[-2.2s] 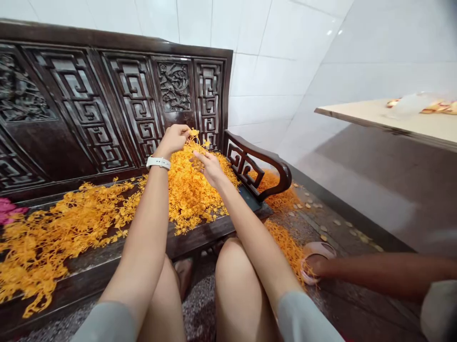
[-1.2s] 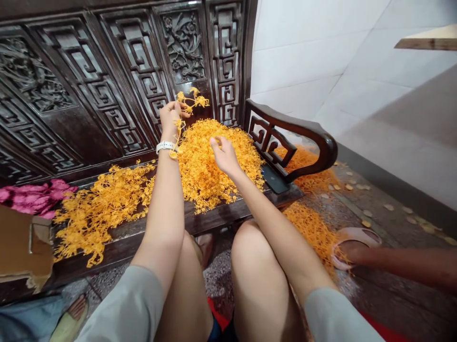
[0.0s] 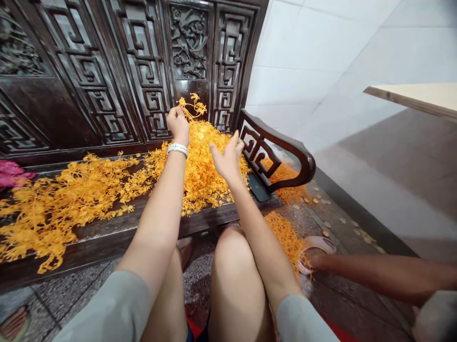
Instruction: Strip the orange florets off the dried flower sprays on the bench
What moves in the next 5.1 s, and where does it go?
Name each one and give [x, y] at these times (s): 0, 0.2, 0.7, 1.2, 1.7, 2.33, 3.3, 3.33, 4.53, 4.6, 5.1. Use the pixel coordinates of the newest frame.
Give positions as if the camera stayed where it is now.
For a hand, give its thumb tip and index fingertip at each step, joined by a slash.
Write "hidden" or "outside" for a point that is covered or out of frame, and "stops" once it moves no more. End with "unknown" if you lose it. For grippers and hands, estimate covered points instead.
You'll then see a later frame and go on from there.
orange flower spray: [191, 107] [193, 104] [192, 105] [198, 113] [213, 133] [188, 107] [188, 111] [188, 111] [179, 103] [184, 106] [203, 131]
left hand: [181, 105]/[185, 114] [181, 95]/[186, 107] [181, 103]/[186, 110] [191, 110]/[192, 118] [210, 132]/[213, 133] [180, 113]/[181, 116] unknown
right hand: [213, 142]/[231, 126] [210, 146]/[223, 130] [195, 151]/[193, 160] [218, 139]/[225, 136] [213, 142]/[213, 155] [218, 139]/[208, 147] [208, 143]/[208, 141] [211, 142]/[214, 136] [205, 154]/[208, 151] [206, 150]/[207, 149] [204, 144]/[208, 159]

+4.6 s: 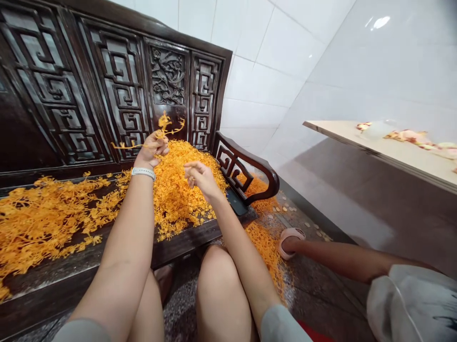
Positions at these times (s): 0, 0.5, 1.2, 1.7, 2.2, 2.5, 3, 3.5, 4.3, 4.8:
orange flower spray: [163, 128] [182, 151] [171, 148] [166, 136] [126, 94] [182, 102] [192, 123] [194, 126] [171, 120] [158, 117]
left hand: [170, 137]/[161, 142] [186, 154]/[183, 153] [178, 148]/[172, 148] [168, 132]/[163, 137] [121, 86]/[138, 99] [182, 91]/[184, 112] [200, 117]/[194, 132] [205, 118]/[200, 133] unknown
right hand: [185, 170]/[186, 169] [183, 164]/[187, 179] [189, 160]/[192, 166] [167, 239]/[166, 238] [187, 161]/[194, 155] [185, 159]/[197, 148] [195, 156]/[193, 157] [193, 158]/[194, 158] [200, 158]/[196, 164] [195, 158]/[200, 155]

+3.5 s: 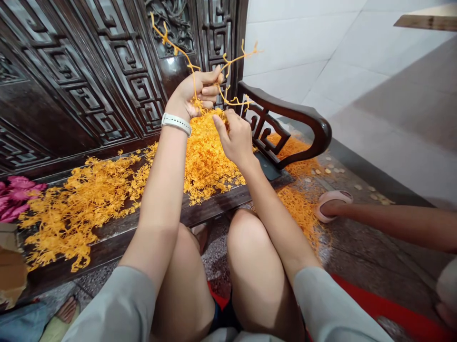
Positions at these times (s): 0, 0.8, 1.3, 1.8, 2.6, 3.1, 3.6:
orange flower spray: [211, 74] [181, 75] [166, 75] [183, 80] [213, 77] [212, 85] [217, 86]
right hand: [214, 116]/[215, 119] [222, 109]/[218, 123] [216, 118]/[222, 115] [216, 128]/[217, 137] [225, 126]/[227, 128] [217, 129]/[211, 129] [241, 111]/[228, 118]

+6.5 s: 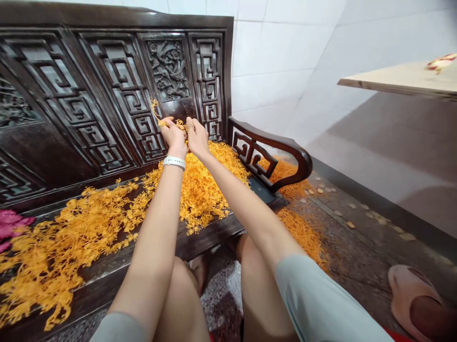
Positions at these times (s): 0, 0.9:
right hand: [187, 115]/[186, 130] [178, 116]/[184, 134]

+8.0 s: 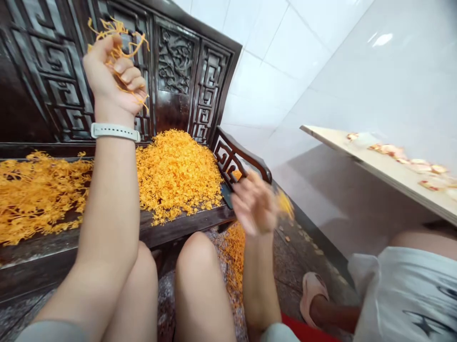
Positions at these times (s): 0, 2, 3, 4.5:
left hand: [112, 40]/[121, 46] [73, 217]/[74, 209] [87, 172]/[87, 166] unknown

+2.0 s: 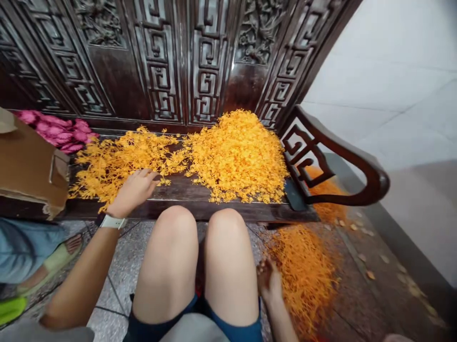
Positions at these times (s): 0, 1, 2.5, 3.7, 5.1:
orange flower spray: hidden hidden [241, 143] [276, 134] [279, 142]
left hand: [160, 181]/[160, 175] [169, 148]/[170, 143] unknown

